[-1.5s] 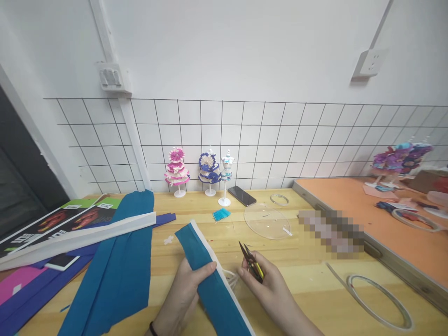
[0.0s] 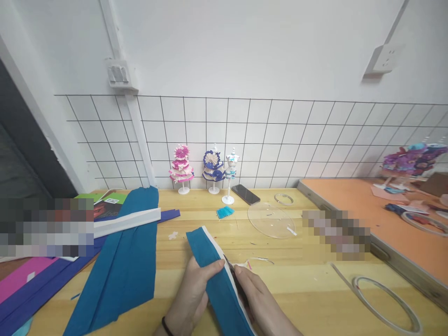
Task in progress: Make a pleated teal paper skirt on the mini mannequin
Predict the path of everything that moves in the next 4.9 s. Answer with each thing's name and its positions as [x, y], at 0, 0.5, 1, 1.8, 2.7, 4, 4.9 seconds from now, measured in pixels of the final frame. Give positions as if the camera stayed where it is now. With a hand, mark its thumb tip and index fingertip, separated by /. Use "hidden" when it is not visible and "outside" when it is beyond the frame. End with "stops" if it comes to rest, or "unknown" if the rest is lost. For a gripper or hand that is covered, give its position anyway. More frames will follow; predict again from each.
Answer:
teal paper strip with white edge: [219, 287] [219, 288] [219, 287] [221, 284] [224, 288] [217, 278] [212, 276]
black and yellow thread snips: [237, 281] [236, 281] [235, 279] [234, 273] [235, 272] stops
left hand: [226, 259]/[222, 247] [227, 259]/[223, 251] [228, 258]/[222, 251] [229, 259]/[225, 250] [213, 243]/[228, 246] [222, 251]/[212, 242] [214, 247]/[205, 236]
right hand: [235, 265]/[223, 278] [234, 264]/[222, 279] [234, 264]/[219, 274] [233, 264]/[225, 284] [237, 263]/[234, 285] [234, 268]/[233, 289] [238, 267]/[239, 284]

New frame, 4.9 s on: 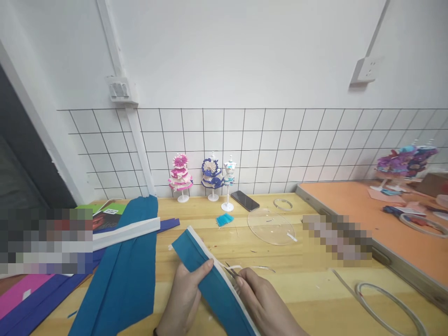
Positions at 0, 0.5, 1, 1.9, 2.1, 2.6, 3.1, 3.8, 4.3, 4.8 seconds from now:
teal paper strip with white edge: [213, 287] [215, 288] [203, 284] [218, 297] [215, 296] [212, 294] [214, 292] [217, 295] stops
black and yellow thread snips: [235, 278] [240, 277] [267, 283] [271, 255] [280, 247] [237, 287] [232, 286] [237, 296] [237, 296] [236, 292]
long thin white paper strip: [235, 269] [235, 269] [237, 281] [249, 270] [245, 263] stops
left hand: [214, 256]/[205, 245] [215, 259]/[208, 249] [203, 251]/[200, 241] [228, 275]/[224, 257] [226, 273]/[222, 256] [220, 265]/[220, 252] [225, 270]/[221, 256] [231, 271]/[227, 263] stops
right hand: [238, 276]/[240, 295] [241, 273]/[248, 297] [262, 301]/[268, 300] [261, 255]/[260, 257] [272, 246]/[268, 243] [239, 286]/[232, 299] [232, 283]/[233, 303] [232, 279]/[231, 294] stops

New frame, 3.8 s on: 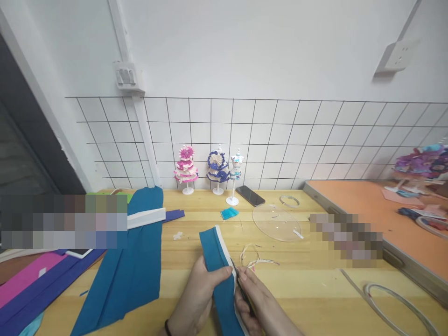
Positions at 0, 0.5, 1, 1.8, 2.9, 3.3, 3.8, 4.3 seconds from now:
black and yellow thread snips: [242, 288] [242, 288] [241, 284] [240, 278] stops
left hand: [237, 264]/[232, 256] [236, 265]/[231, 254] [234, 266]/[232, 256] [237, 265]/[235, 260] [229, 256]/[225, 248] [228, 256]/[225, 244] [226, 255]/[217, 236] [225, 253]/[212, 232]

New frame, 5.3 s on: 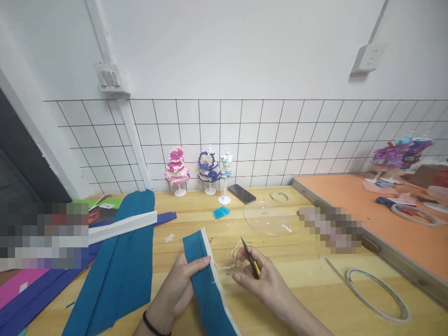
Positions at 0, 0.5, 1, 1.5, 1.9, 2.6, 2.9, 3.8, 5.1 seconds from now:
teal paper strip with white edge: [206, 287] [216, 296] [211, 290] [214, 286] [209, 284] [211, 285] [213, 285] [205, 281] [218, 285]
black and yellow thread snips: [251, 259] [250, 257] [235, 266] [235, 285] [234, 287] [235, 285] [235, 286] [237, 287] [233, 277]
left hand: [211, 255]/[210, 235] [228, 273]/[229, 257] [217, 258]/[217, 253] [218, 257]/[215, 254] [215, 254]/[213, 248] [217, 254]/[214, 252] [219, 257]/[216, 248] [208, 246]/[205, 240] [227, 259]/[218, 242]
right hand: [234, 273]/[238, 263] [237, 263]/[239, 265] [238, 261]/[234, 280] [233, 267]/[236, 292] [231, 266]/[235, 294] [231, 264]/[235, 284] [232, 264]/[233, 282] [232, 264]/[234, 282] [232, 261]/[231, 278]

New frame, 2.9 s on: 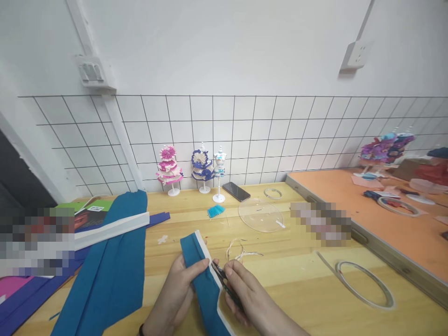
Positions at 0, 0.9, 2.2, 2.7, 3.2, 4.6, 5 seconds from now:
teal paper strip with white edge: [206, 287] [197, 284] [211, 287] [213, 289] stops
black and yellow thread snips: [228, 287] [231, 287] [226, 277] [227, 281] [226, 278] [223, 272] [223, 272]
left hand: [212, 257]/[209, 249] [200, 247]/[198, 241] [220, 260]/[211, 242] [219, 262]/[203, 241] [219, 263]/[207, 244] [209, 254]/[198, 239] [209, 254]/[200, 237]
right hand: [225, 265]/[227, 282] [225, 264]/[228, 283] [225, 262]/[225, 278] [226, 263]/[228, 278] [226, 264]/[228, 277] [228, 267]/[230, 273] [228, 266]/[231, 274]

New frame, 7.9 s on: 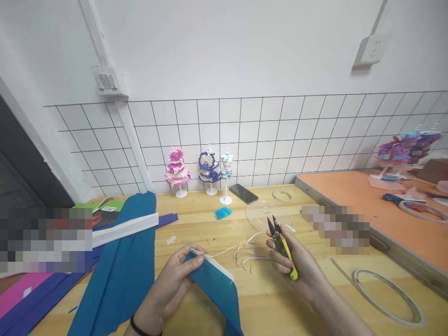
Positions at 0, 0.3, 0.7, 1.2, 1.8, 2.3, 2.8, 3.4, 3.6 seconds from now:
teal paper strip with white edge: [224, 294] [210, 292] [205, 289] [218, 297] [220, 300] [223, 302] stops
black and yellow thread snips: [281, 246] [276, 251] [279, 247] [232, 272] [233, 284] [233, 286] [234, 284] [231, 278] [231, 278]
thin white paper strip: [237, 246] [250, 237] [266, 251] [251, 258] stops
left hand: [204, 254]/[202, 255] [197, 248]/[193, 246] [194, 246]/[192, 242] [218, 266]/[215, 258] [221, 270]/[215, 260] [225, 271]/[218, 254] stops
right hand: [278, 227]/[270, 233] [269, 230]/[262, 240] [273, 227]/[265, 235] [234, 269]/[232, 283] [231, 271]/[232, 295] [231, 271]/[225, 287] [231, 270]/[229, 289] stops

